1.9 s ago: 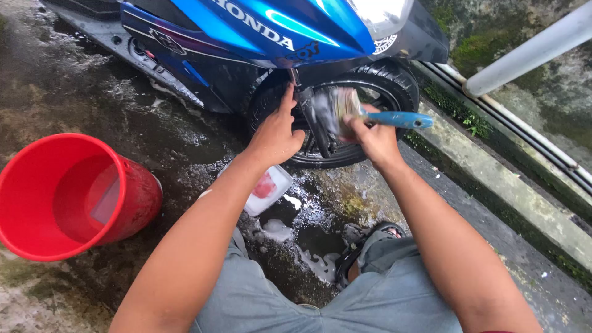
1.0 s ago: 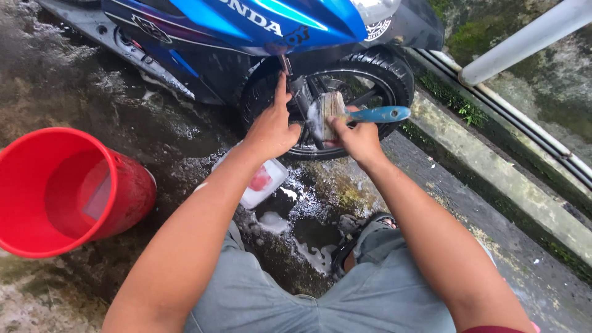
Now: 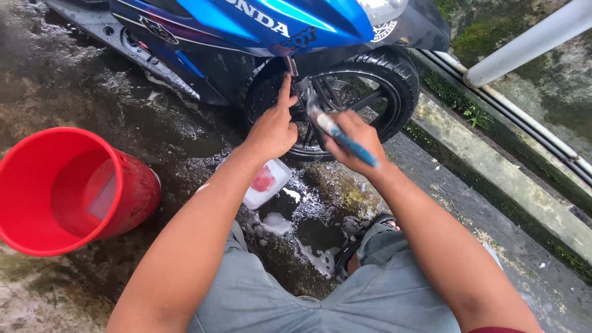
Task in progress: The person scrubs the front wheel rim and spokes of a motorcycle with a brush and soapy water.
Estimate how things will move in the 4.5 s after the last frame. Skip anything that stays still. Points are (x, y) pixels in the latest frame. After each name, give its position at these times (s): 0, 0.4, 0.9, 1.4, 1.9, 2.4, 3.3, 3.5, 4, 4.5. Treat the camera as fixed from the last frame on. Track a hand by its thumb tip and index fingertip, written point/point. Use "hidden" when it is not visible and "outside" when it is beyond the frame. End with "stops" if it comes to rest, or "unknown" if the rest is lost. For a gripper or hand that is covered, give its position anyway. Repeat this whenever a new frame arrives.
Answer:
paintbrush with blue handle: (337, 135) (333, 143) (325, 139) (363, 127) (354, 125) (361, 105) (365, 94) (372, 88) (363, 91) (360, 95)
right hand: (325, 136)/(327, 119) (325, 145)/(321, 127) (327, 149)/(322, 132) (349, 140)/(352, 131) (341, 137)/(346, 128) (337, 104)/(343, 96) (341, 93)/(344, 99) (347, 77)/(345, 84) (335, 86)/(338, 88) (329, 92)/(330, 98)

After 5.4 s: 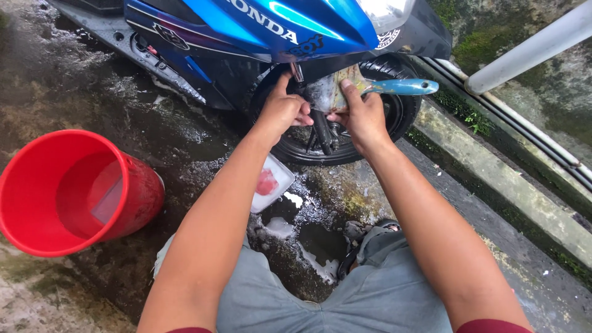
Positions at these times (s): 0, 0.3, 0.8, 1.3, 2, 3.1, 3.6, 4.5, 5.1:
paintbrush with blue handle: (370, 88) (373, 84) (371, 88) (368, 97) (331, 119) (365, 112) (370, 110) (374, 108) (357, 120)
left hand: (298, 107)/(290, 74) (292, 110)/(291, 76) (280, 122)/(293, 81) (290, 126)/(295, 82) (291, 119)/(290, 87) (293, 120)/(292, 81) stops
right hand: (346, 81)/(343, 91) (353, 74)/(350, 83) (344, 86)/(343, 92) (338, 95)/(343, 92) (324, 116)/(323, 93) (343, 114)/(351, 100) (336, 109)/(344, 100) (336, 99)/(344, 94) (322, 127)/(333, 119)

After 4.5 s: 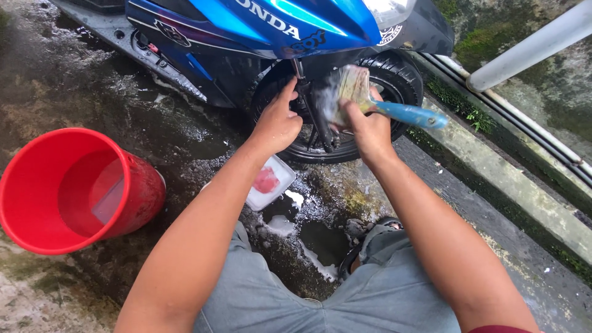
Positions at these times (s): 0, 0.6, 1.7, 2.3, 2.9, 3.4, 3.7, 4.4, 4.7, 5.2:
paintbrush with blue handle: (376, 106) (359, 118) (374, 113) (357, 108) (363, 109) (383, 115) (341, 111) (336, 115) (343, 114) (358, 120)
right hand: (339, 98)/(347, 93) (324, 125)/(335, 117) (344, 112)/(354, 106) (345, 106)/(357, 80) (345, 106)/(355, 88) (367, 102)/(384, 95) (331, 104)/(331, 89) (326, 111)/(328, 89) (334, 114)/(338, 93) (346, 123)/(347, 108)

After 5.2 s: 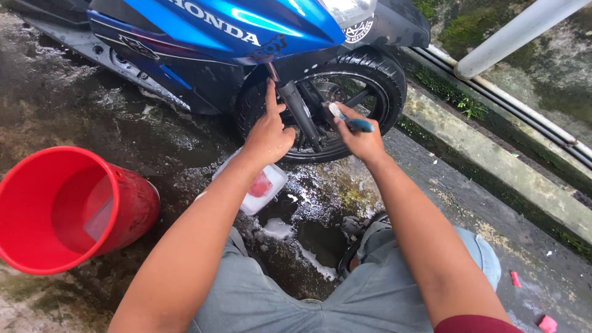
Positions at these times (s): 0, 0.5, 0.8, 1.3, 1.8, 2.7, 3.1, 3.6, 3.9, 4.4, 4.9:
paintbrush with blue handle: (346, 118) (331, 121) (329, 120) (342, 127) (345, 126) (351, 124) (355, 126) (337, 121) (332, 125) stops
left hand: (284, 131)/(270, 82) (283, 131)/(268, 81) (282, 130)/(269, 82) (283, 129)/(268, 80) (283, 129)/(267, 79) (285, 128)/(266, 79) (287, 128)/(266, 80) (287, 128)/(263, 81) (283, 126)/(260, 81) (282, 124)/(257, 79) (290, 129)/(264, 95)
right hand: (334, 123)/(334, 107) (326, 126)/(324, 112) (324, 123)/(322, 108) (337, 132)/(335, 119) (340, 132)/(339, 123) (340, 127)/(341, 119) (347, 129)/(349, 123) (328, 123)/(325, 117) (324, 130)/(321, 120) stops

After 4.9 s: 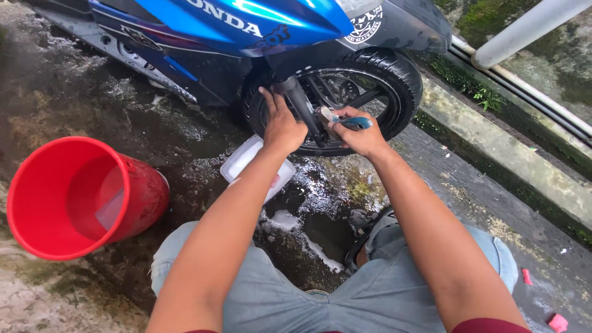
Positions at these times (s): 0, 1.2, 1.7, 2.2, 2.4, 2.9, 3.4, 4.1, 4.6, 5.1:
paintbrush with blue handle: (341, 120) (344, 123) (349, 127) (336, 136) (343, 145) (342, 144) (346, 133) (340, 134) (345, 132) (331, 135)
black motorcycle front wheel with fork and fender: (332, 101) (338, 102) (332, 114) (326, 115) (321, 121) (327, 118) stops
left hand: (299, 124)/(273, 88) (310, 94)/(262, 74) (294, 98)/(263, 79) (289, 98)/(260, 90) (285, 101)/(263, 100) (290, 136)/(273, 125) (286, 137)/(283, 117) (292, 136)/(290, 111) stops
right hand: (334, 126)/(332, 115) (336, 126)/(336, 117) (339, 130)/(338, 122) (329, 138)/(327, 127) (332, 149)/(333, 144) (333, 145)/(335, 139) (335, 132)/(332, 125) (330, 136)/(330, 128) (337, 136)/(339, 134) (327, 142)/(330, 135)

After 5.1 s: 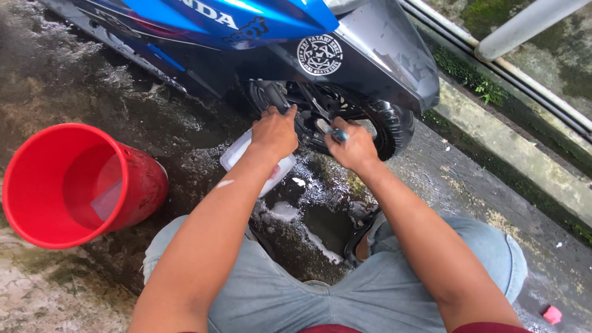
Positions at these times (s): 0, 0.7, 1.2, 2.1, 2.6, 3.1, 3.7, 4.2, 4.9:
paintbrush with blue handle: (332, 131) (323, 138) (326, 133) (328, 139) (327, 145) (338, 136) (335, 144) (332, 143) (328, 147)
right hand: (328, 138)/(331, 131) (322, 143)/(315, 123) (326, 142)/(319, 120) (326, 146)/(320, 126) (326, 150)/(320, 130) (331, 136)/(332, 110) (326, 143)/(324, 119) (326, 144)/(322, 114) (323, 148)/(320, 122)

